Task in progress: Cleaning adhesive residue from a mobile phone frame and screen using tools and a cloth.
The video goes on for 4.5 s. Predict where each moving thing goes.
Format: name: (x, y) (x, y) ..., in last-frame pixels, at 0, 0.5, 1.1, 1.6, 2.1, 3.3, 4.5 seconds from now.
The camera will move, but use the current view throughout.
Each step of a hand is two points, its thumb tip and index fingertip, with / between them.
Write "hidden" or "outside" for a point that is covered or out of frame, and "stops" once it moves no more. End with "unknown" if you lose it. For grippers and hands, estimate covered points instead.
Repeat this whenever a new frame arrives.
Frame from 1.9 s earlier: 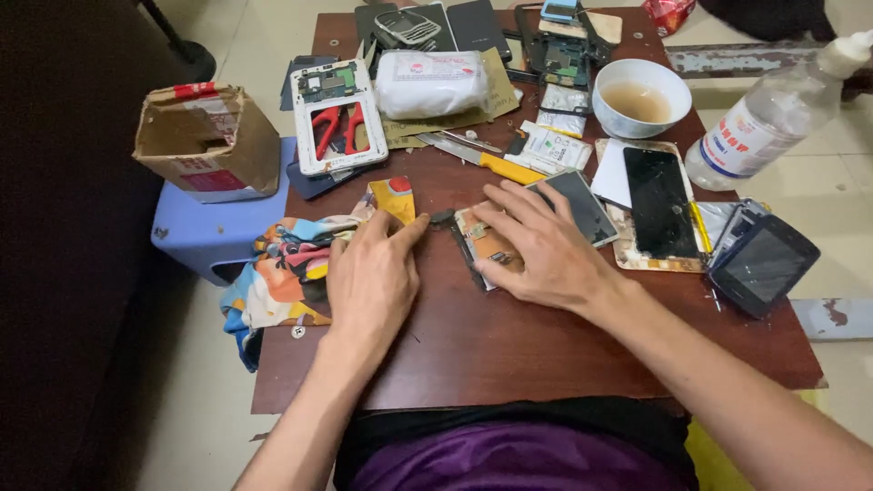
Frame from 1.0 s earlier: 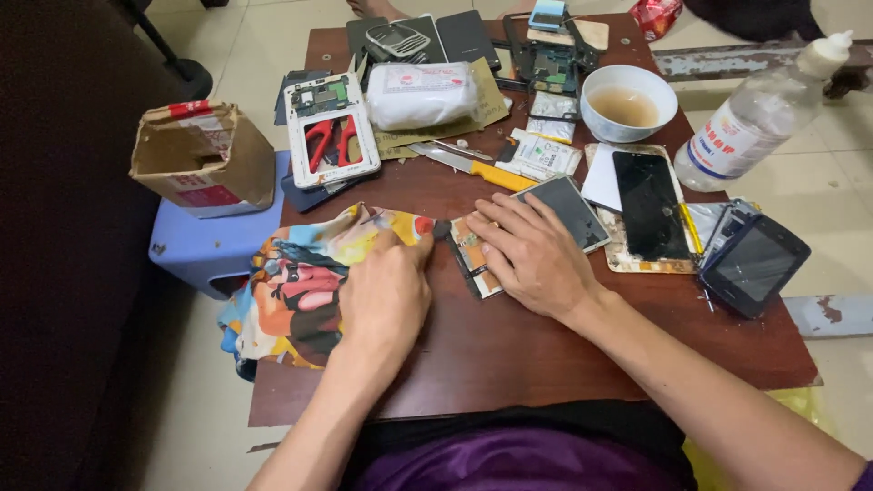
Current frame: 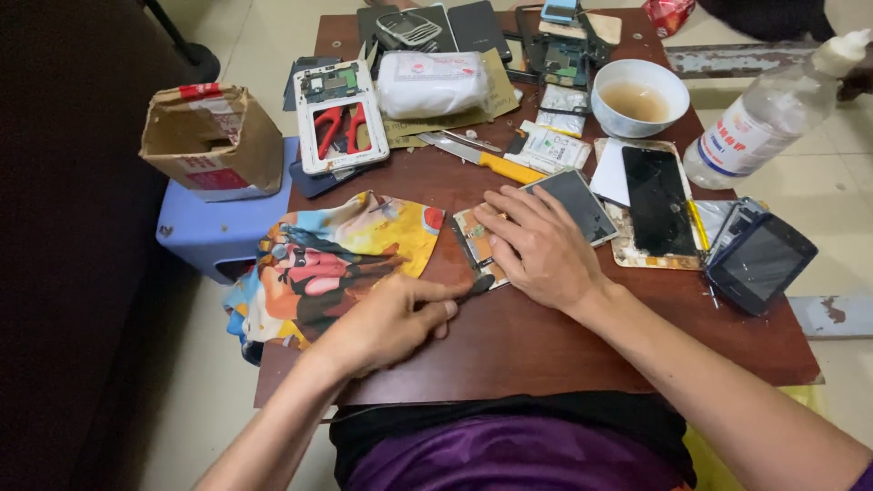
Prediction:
black and yellow toothbrush: (468, 291) (473, 265) (468, 245) (466, 236) (472, 248) (467, 280) (441, 213)
left hand: (445, 308)/(467, 300) (443, 278)/(467, 275) (438, 265)/(464, 260) (437, 260)/(461, 245) (445, 271)/(469, 258) (433, 292)/(449, 300) (420, 242)/(431, 218)
right hand: (494, 235)/(481, 215) (501, 229)/(483, 212) (502, 230)/(482, 212) (501, 230)/(482, 210) (503, 231)/(483, 210) (502, 232)/(482, 213) (497, 225)/(502, 198)

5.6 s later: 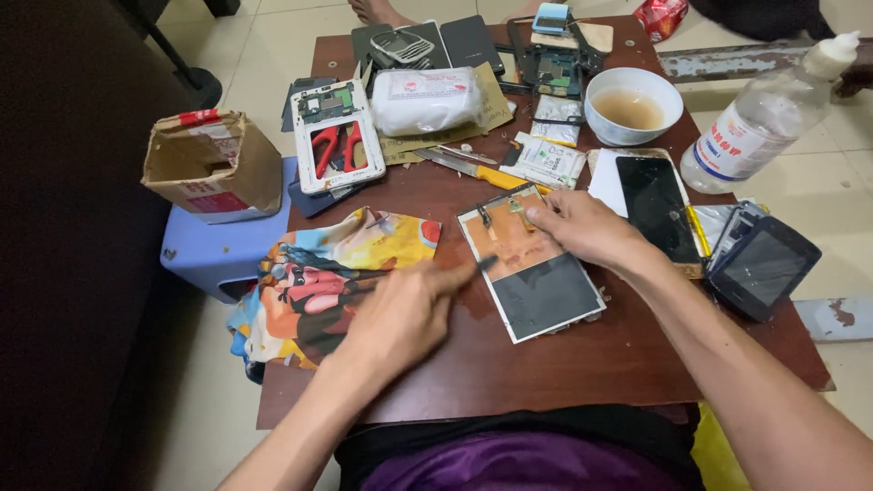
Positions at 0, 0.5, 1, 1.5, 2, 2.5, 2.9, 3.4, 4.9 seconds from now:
black and yellow toothbrush: (479, 267) (480, 281) (472, 238) (521, 280) (495, 235) (507, 236) (539, 246) (531, 240) (546, 255)
colorful cartoon-print cloth: (326, 285) (329, 295) (317, 308) (332, 311) stops
left hand: (442, 291)/(479, 269) (445, 300)/(476, 287) (439, 261)/(467, 247) (485, 302)/(511, 300) (469, 259)/(490, 259) (480, 260)/(508, 244) (508, 276)/(540, 263) (502, 271)/(522, 265) (506, 277)/(528, 277)
right hand: (535, 214)/(548, 234) (533, 214)/(548, 236) (532, 214)/(547, 237) (531, 213)/(550, 234) (538, 211)/(543, 237) (543, 203)/(535, 226) (548, 198)/(540, 225) stops

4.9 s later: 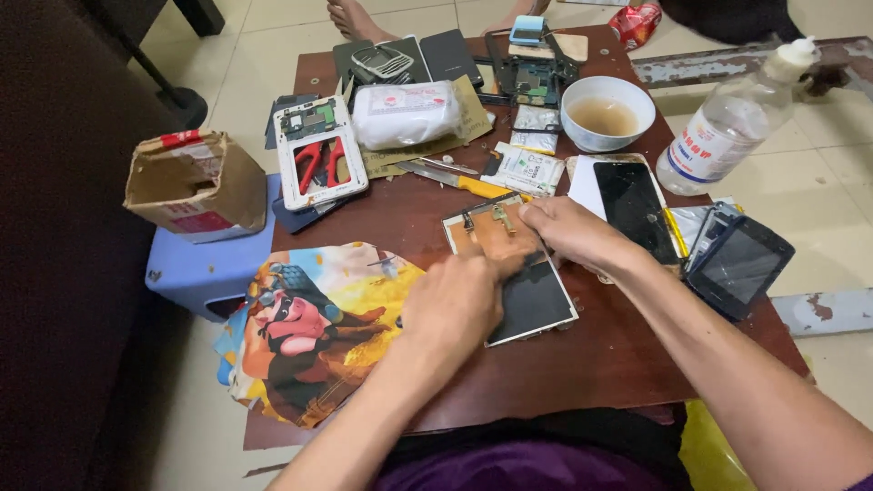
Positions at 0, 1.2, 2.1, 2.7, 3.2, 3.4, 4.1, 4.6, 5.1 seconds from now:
phone screen panel with copper and black backing: (510, 269) (513, 267) (510, 268) (508, 267) (513, 267) (510, 268) (507, 269) (512, 220) (528, 215)
black and yellow toothbrush: (525, 262) (545, 278) (542, 286) (498, 267) (484, 311) (471, 300) (458, 286) (439, 213) (479, 266)
colorful cartoon-print cloth: (315, 326) (315, 326) (315, 326) (315, 326) (315, 326) (315, 326) (296, 341) (303, 342) (303, 342)
left hand: (487, 285)/(510, 284) (499, 306)/(539, 288) (500, 302)/(534, 298) (459, 293)/(497, 274) (452, 331)/(479, 322) (441, 319)/(467, 315) (419, 306)/(445, 306) (416, 247)/(432, 220) (452, 286)/(476, 276)
right hand: (529, 205)/(523, 227) (521, 217)/(524, 226) (522, 209)/(519, 225) (523, 207)/(521, 226) (524, 209)/(523, 231) (521, 212)/(520, 232) (521, 210)/(519, 232) (545, 208)/(541, 201) (558, 209)/(557, 203)

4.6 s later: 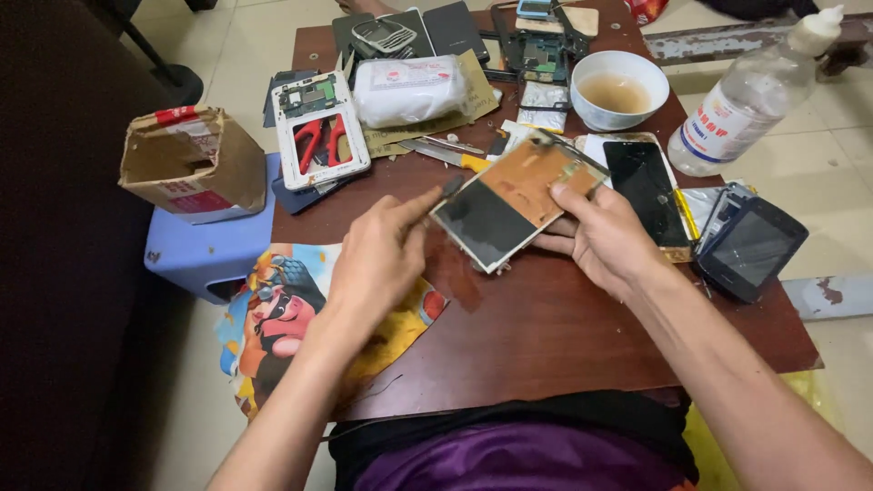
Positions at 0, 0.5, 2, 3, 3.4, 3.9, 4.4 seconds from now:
phone screen panel with copper and black backing: (520, 200) (537, 196) (530, 200) (531, 201) (532, 200) (534, 202) (523, 211)
black and yellow toothbrush: (445, 192) (486, 249) (454, 221) (474, 242) (423, 195) (446, 228) (472, 247)
left hand: (421, 228)/(438, 200) (458, 268)/(483, 259) (424, 248)/(452, 229) (444, 269)/(472, 256) (404, 222)/(419, 201) (435, 247)/(431, 237) (454, 260)/(465, 251)
right hand: (555, 188)/(551, 181) (569, 190)/(567, 183) (566, 191)/(566, 192) (566, 190)/(567, 191) (568, 191)/(568, 192) (567, 185)/(569, 197) (542, 223)/(555, 231)

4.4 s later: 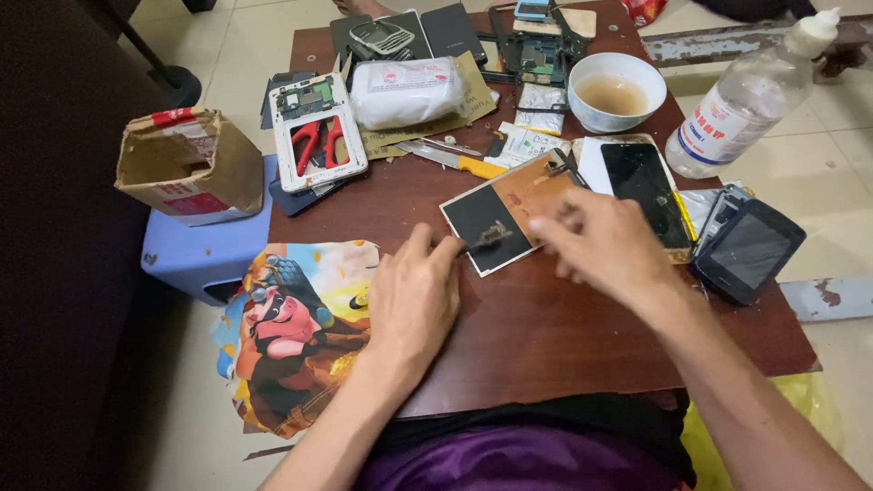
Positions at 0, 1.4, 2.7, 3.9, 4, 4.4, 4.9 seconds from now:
black and yellow toothbrush: (468, 248) (405, 214) (405, 214) (454, 246) (439, 215) (462, 261) (465, 244)
left hand: (449, 261)/(460, 253) (459, 251)/(470, 234) (416, 237)/(400, 229) (431, 265)/(455, 259) (406, 243)/(425, 228) (430, 284)/(454, 276) (427, 275)/(453, 254)
right hand: (537, 224)/(550, 233) (475, 232)/(473, 245) (533, 206)/(536, 202) (519, 225)/(525, 194) stops

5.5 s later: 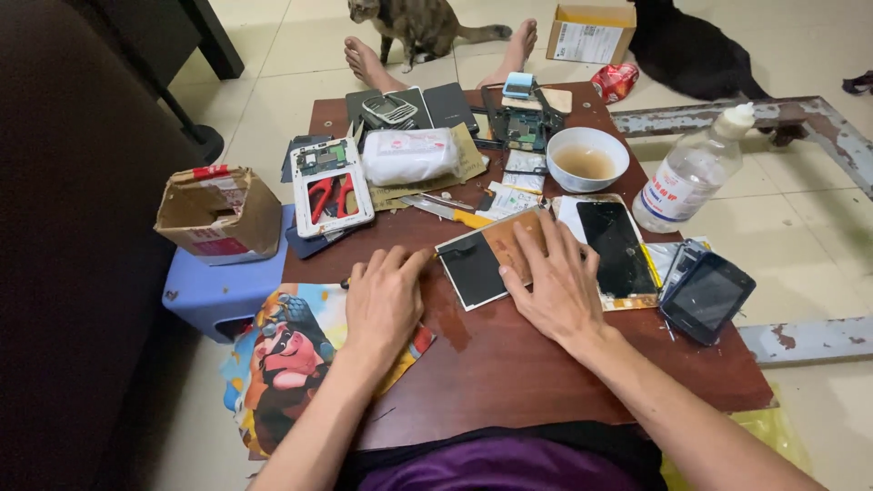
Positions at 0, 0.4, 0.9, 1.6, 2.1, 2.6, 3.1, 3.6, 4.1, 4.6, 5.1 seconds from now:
black and yellow toothbrush: (432, 256) (447, 254) (439, 251) (442, 257) (474, 271) (476, 280) (435, 268) (449, 283) (446, 280) (464, 279) (395, 216)
left hand: (414, 272)/(430, 257) (439, 261)/(443, 260) (427, 259)/(433, 259) (428, 266)/(436, 260) (445, 292)/(467, 278) (450, 304)/(471, 297) (416, 304)/(428, 279) (420, 316)/(439, 300) (421, 314)/(435, 298) (438, 315)/(456, 300) (379, 253)/(385, 218)
right hand: (505, 266)/(516, 228) (511, 260)/(509, 232) (512, 257)/(509, 231) (519, 259)/(518, 237) (517, 259)/(520, 237) (485, 291)/(519, 233) stops

